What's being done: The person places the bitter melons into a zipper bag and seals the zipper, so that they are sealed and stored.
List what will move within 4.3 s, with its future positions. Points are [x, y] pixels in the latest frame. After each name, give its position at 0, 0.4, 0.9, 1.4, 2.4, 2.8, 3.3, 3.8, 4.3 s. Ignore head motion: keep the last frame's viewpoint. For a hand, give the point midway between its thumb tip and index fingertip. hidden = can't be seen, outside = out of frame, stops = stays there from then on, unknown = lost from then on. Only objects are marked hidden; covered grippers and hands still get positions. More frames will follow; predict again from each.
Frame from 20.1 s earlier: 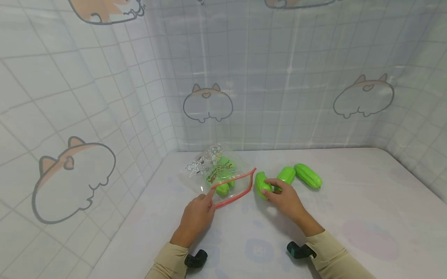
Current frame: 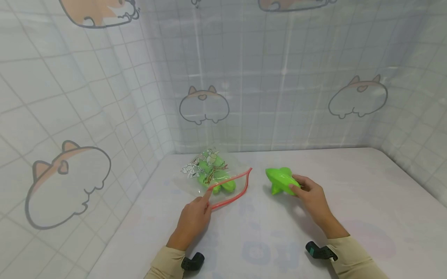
green bitter melon: [283, 181] [277, 184] [269, 187] [260, 192] [241, 194] [235, 195] [229, 196] [226, 195] [224, 195]
right hand: [283, 182] [276, 185] [268, 188] [257, 192] [237, 194] [231, 195] [224, 196] [219, 195] [216, 194]

